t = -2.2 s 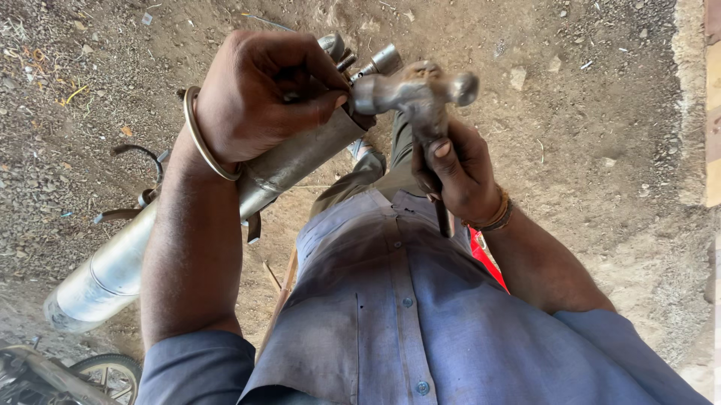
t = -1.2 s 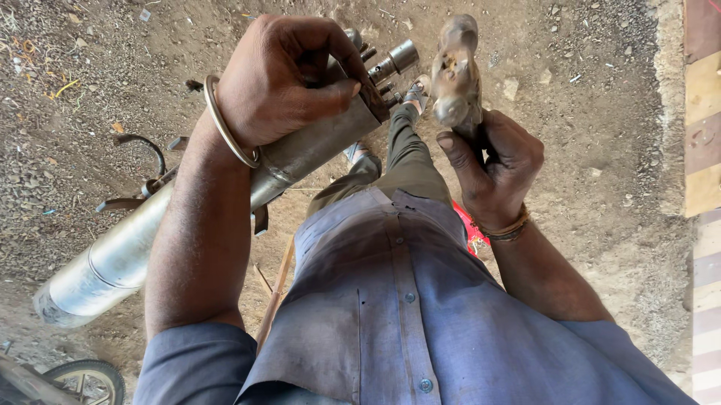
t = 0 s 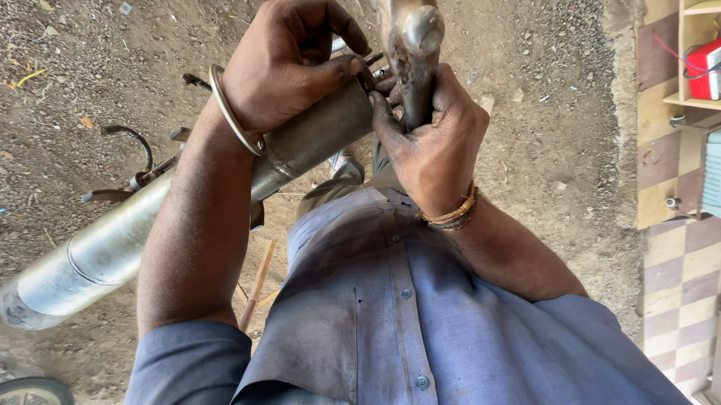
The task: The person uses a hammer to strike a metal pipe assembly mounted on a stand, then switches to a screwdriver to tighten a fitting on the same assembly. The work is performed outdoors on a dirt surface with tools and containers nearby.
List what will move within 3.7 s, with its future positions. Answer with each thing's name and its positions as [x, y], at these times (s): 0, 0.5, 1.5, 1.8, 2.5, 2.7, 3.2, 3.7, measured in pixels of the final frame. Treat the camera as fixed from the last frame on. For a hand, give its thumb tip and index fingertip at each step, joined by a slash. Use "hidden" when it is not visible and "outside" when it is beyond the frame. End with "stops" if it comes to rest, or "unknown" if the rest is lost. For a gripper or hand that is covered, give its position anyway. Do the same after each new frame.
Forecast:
ball-peen hammer: [415, 79] [389, 89] [383, 102] [385, 103] [387, 106] [387, 110] [391, 109] [392, 108]
long steel cylindrical pipe assembly: [189, 202] [133, 223] [138, 224] [142, 223] [151, 223] [154, 223] stops
left hand: [356, 68]/[359, 49] [327, 76]/[326, 62] [334, 86]/[331, 69] [334, 102]/[332, 73] [351, 108]/[321, 69] [353, 110]/[323, 72] [352, 105]/[325, 69] [352, 110]/[326, 66]
right hand: [371, 96]/[398, 85] [348, 101]/[363, 85] [339, 112]/[351, 98] [344, 114]/[354, 95] [355, 118]/[368, 107] [354, 118]/[369, 113] [355, 120]/[375, 106] [361, 124]/[381, 118]

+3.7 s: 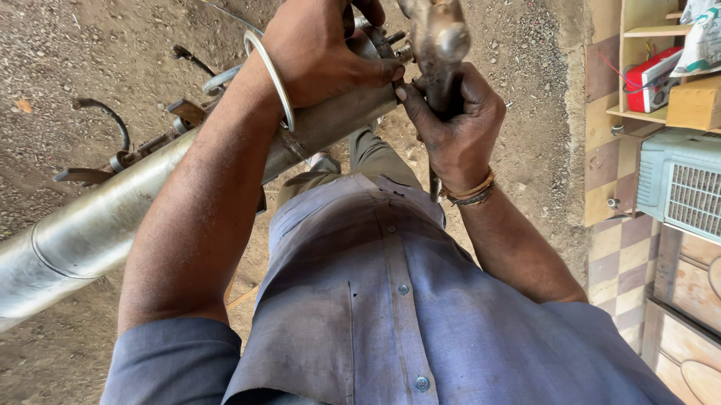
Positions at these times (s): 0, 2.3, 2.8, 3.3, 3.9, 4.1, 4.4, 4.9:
ball-peen hammer: [439, 73] [459, 96] [448, 98] [440, 102] [444, 105] [446, 102] stops
long steel cylindrical pipe assembly: [175, 191] hidden [190, 168] [186, 171] stops
right hand: [403, 89]/[425, 83] [478, 102]/[440, 120] [463, 104]/[433, 119] [453, 111]/[427, 118] [455, 114]/[425, 117] stops

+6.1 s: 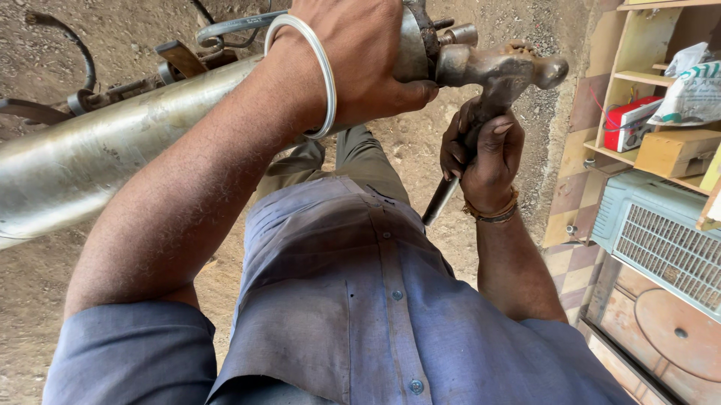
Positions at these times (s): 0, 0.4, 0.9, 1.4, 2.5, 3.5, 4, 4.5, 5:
ball-peen hammer: [491, 106] [491, 106] [491, 108] [489, 108] [489, 112] [492, 111] [521, 113] [565, 167] [602, 112]
long steel cylindrical pipe assembly: [163, 136] [158, 137] [154, 136] [155, 137] [160, 132] [163, 128] [181, 129] [265, 117] [278, 99]
left hand: [421, 90]/[386, 17] [420, 92]/[383, 21] [420, 90]/[388, 16] [416, 91]/[381, 28] [418, 90]/[383, 29] [424, 92]/[384, 35] [435, 91]/[400, 25] [461, 104]/[455, 6] [481, 89]/outside
right hand: [508, 124]/[464, 124] [507, 127]/[465, 124] [507, 127]/[464, 131] [505, 124]/[464, 125] [504, 127]/[461, 128] [511, 127]/[467, 128] [543, 133]/[491, 132] [572, 165]/[548, 170] [603, 94]/[587, 115]

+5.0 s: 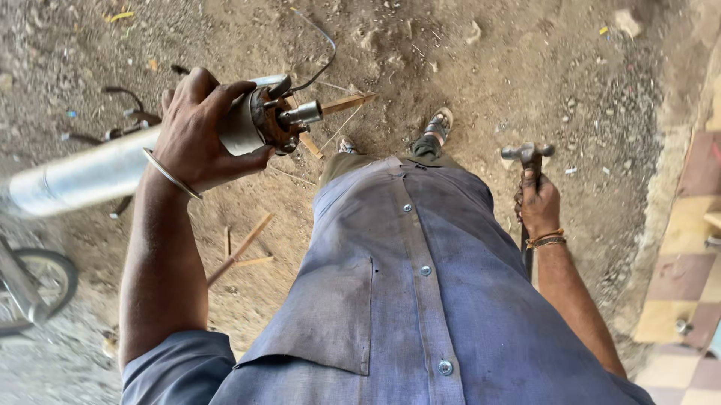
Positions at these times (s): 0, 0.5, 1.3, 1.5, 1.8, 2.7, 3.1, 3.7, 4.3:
ball-peen hammer: [531, 178] [496, 100] [434, 148] [430, 154] [423, 147] [374, 159] [371, 166] [444, 149] [510, 132]
long steel cylindrical pipe assembly: [141, 158] [139, 148] [96, 168] stops
left hand: [266, 157]/[255, 85] [262, 116]/[228, 81] [264, 173]/[219, 153] [273, 188]/[268, 168] [187, 184]/[215, 122] [361, 156]/[370, 137] [350, 165]/[363, 144] [240, 164]/[252, 148] [210, 178]/[206, 89]
right hand: [525, 159]/[519, 179] [464, 94]/[480, 107] [405, 154]/[429, 153] [397, 158]/[425, 154] [393, 161]/[416, 143] [362, 163]/[356, 143] [355, 173]/[355, 156] [409, 158]/[413, 142] [476, 140]/[473, 124]

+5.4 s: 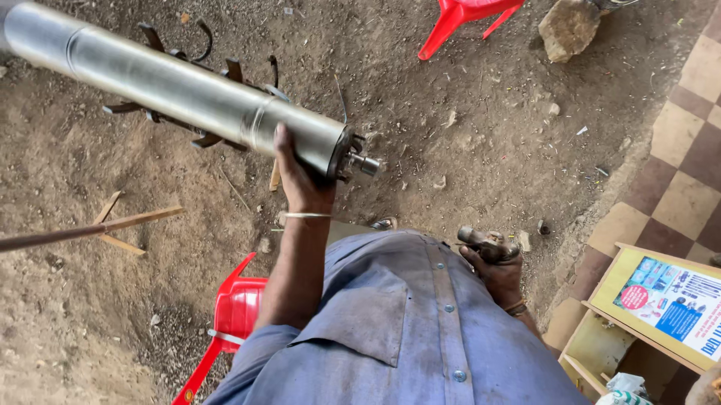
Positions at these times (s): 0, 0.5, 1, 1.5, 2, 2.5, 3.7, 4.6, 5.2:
ball-peen hammer: [490, 252] [493, 250] [495, 256] [490, 249] [474, 228] [409, 171] [375, 180] [394, 189] [399, 202]
long steel cylindrical pipe assembly: [169, 87] [170, 81] [166, 83] [171, 84] [168, 89] [161, 96] [152, 104] [169, 103] [186, 122]
left hand: [280, 133]/[301, 117] [260, 160]/[301, 108] [270, 133]/[286, 100] [269, 141]/[302, 111] [286, 128]/[304, 113] [293, 152]/[312, 141] [304, 214]/[319, 203] [306, 220]/[319, 213] [327, 203]/[324, 196]
right hand: [462, 247]/[469, 232] [465, 246]/[467, 237] [466, 249]/[473, 243] [467, 248]/[473, 236] [443, 226]/[447, 226] [379, 185]/[390, 166] [351, 179]/[366, 174] [373, 191]/[384, 182] [373, 196]/[390, 187]

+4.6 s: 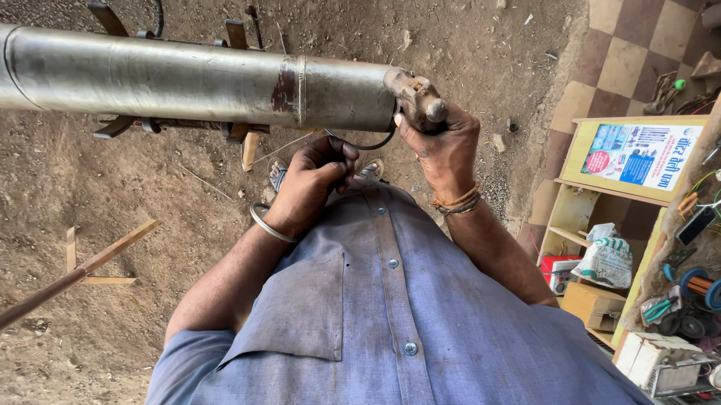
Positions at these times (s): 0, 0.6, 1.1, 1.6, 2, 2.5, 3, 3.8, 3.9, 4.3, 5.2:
ball-peen hammer: [421, 113] [426, 125] [445, 150] [442, 147] [450, 129] [463, 117] [463, 122] [458, 121] [454, 118] [460, 119] [452, 128]
long steel cylindrical pipe assembly: [186, 81] [200, 94] [215, 99] [224, 98] [218, 77] [209, 56] [210, 63] [203, 61] [202, 60] [200, 59] [202, 71]
left hand: [342, 170]/[352, 159] [369, 144]/[364, 138] [392, 131]/[397, 103] [397, 131]/[399, 111] [404, 116]/[397, 71] [415, 99]/[400, 48] [414, 103]/[397, 55] [410, 103]/[390, 53] [410, 103]/[390, 53] [408, 102]/[387, 51] [406, 111]/[385, 62]
right hand: [400, 121]/[410, 109] [400, 127]/[412, 112] [437, 160]/[451, 131] [446, 154]/[456, 120] [456, 134]/[451, 108] [472, 122]/[458, 106] [471, 128]/[459, 112] [463, 127]/[453, 111] [460, 128]/[451, 110] [459, 127]/[452, 113] [451, 138]/[446, 122]

